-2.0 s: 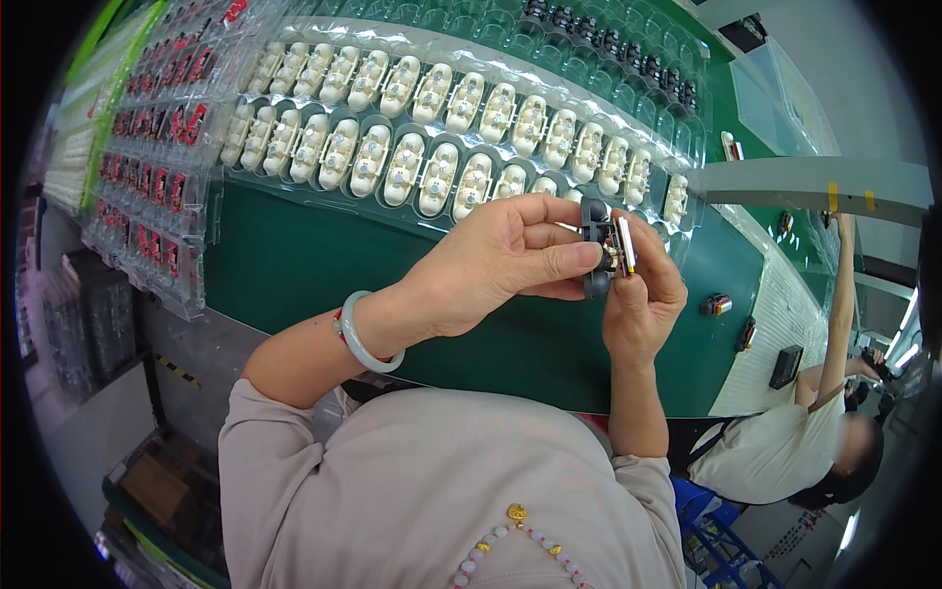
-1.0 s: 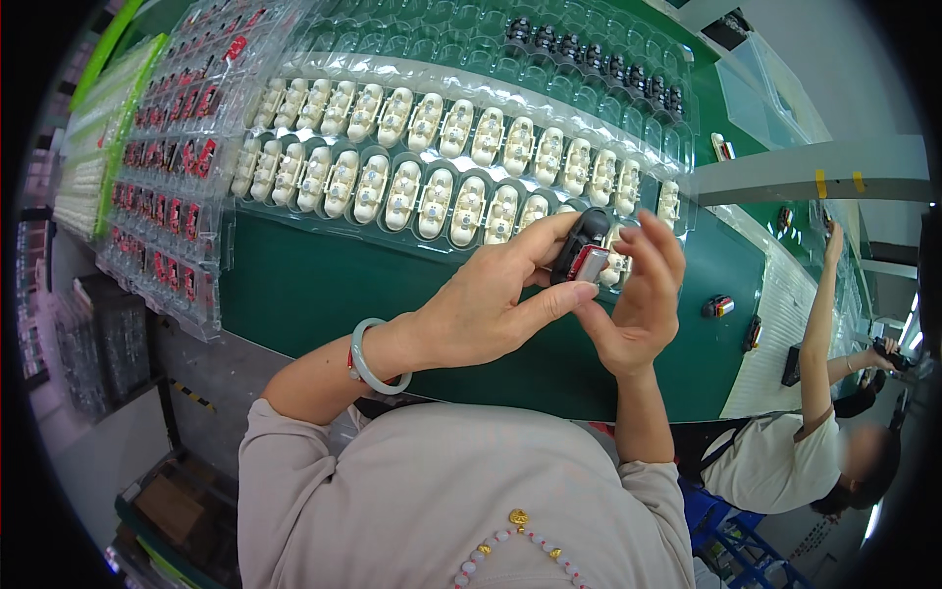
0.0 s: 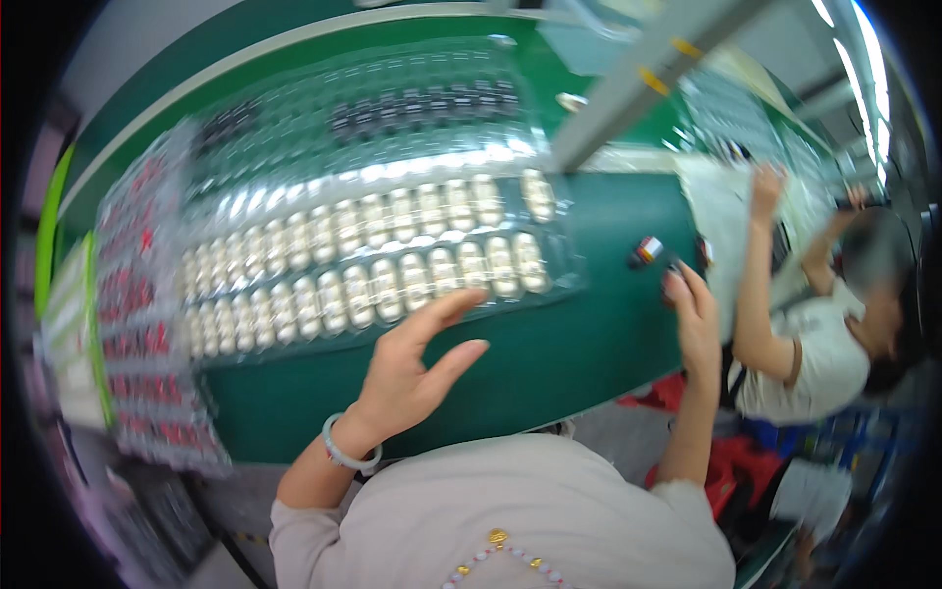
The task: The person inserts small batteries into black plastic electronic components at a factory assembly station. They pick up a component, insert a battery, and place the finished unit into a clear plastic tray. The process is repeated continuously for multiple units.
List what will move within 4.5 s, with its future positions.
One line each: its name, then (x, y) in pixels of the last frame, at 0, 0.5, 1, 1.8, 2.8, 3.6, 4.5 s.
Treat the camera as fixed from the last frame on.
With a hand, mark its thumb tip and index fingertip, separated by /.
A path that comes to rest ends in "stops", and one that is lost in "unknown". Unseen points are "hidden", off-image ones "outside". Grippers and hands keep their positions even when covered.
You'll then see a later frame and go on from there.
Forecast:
black plastic housing: (671, 280) (684, 269) (658, 258) hidden hidden (670, 269) (670, 269)
red circuit board with battery: hidden hidden hidden hidden hidden (460, 312) (530, 231)
left hand: (480, 351)/(475, 291) (243, 313)/(229, 275) (149, 239)/(150, 224) (148, 311)/(142, 284) (173, 153)/(161, 158) (438, 309)/(462, 302) (401, 242)/(392, 225)
right hand: (670, 275)/(666, 261) (690, 261)/(686, 251) (684, 261)/(686, 254) (592, 92)/(598, 90) (662, 278)/(659, 262) (462, 336)/(456, 284) (560, 243)/(514, 209)

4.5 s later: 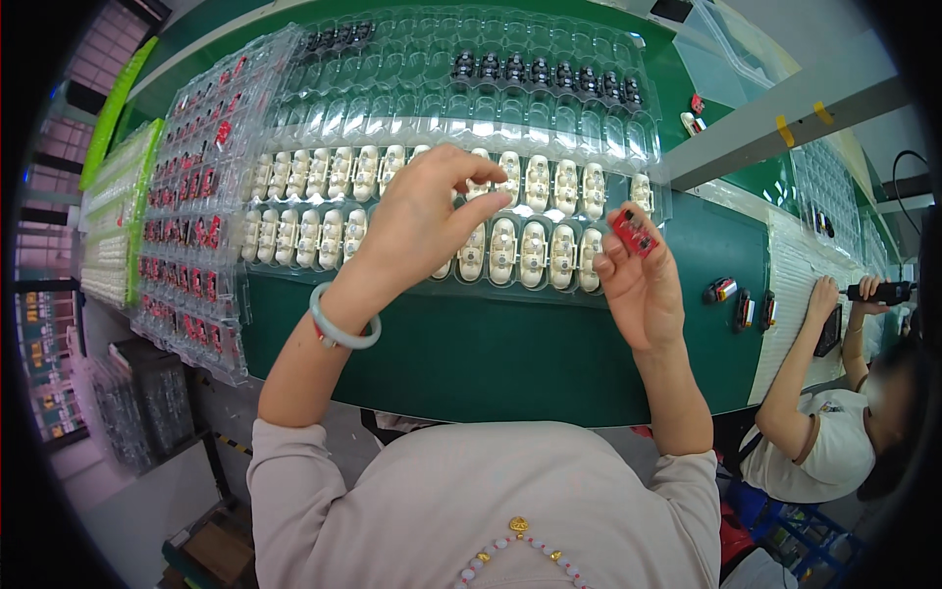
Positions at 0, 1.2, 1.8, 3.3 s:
red circuit board with battery: (634, 231) (648, 245) (632, 234) (637, 240)
left hand: (504, 205)/(497, 185) (473, 53)/(466, 50) (457, 62)/(454, 58) (463, 64)/(464, 52)
right hand: (662, 253)/(622, 205) (676, 274)/(640, 204) (665, 257)/(624, 198) (665, 264)/(627, 205)

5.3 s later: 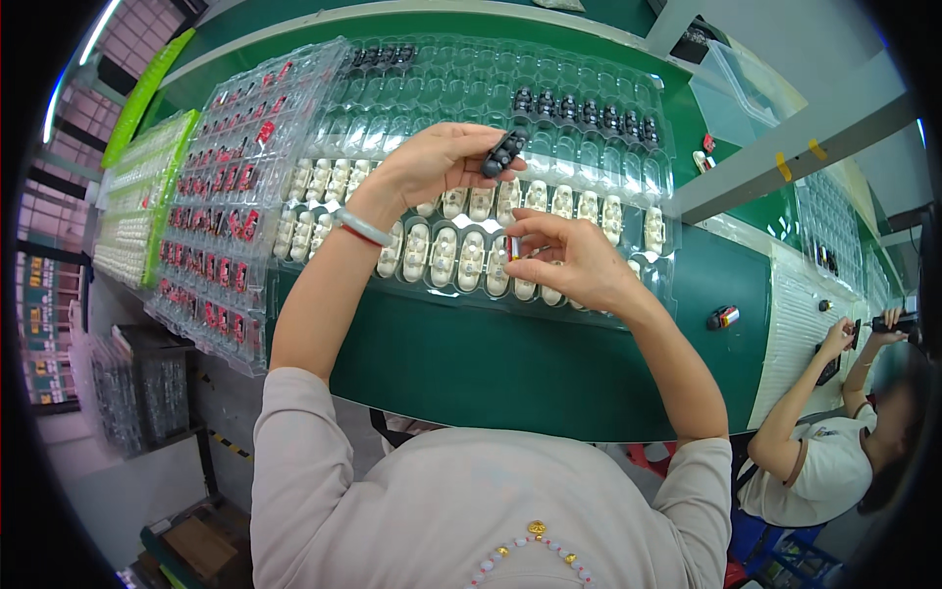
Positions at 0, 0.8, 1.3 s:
red circuit board with battery: (512, 247) (577, 289) (574, 295)
black plastic housing: (503, 153) (553, 284) (556, 286)
left hand: (499, 139)/(515, 148) (537, 273)/(563, 262) (536, 275)/(555, 262)
right hand: (519, 267)/(516, 234) (563, 323)/(587, 267) (561, 325)/(579, 270)

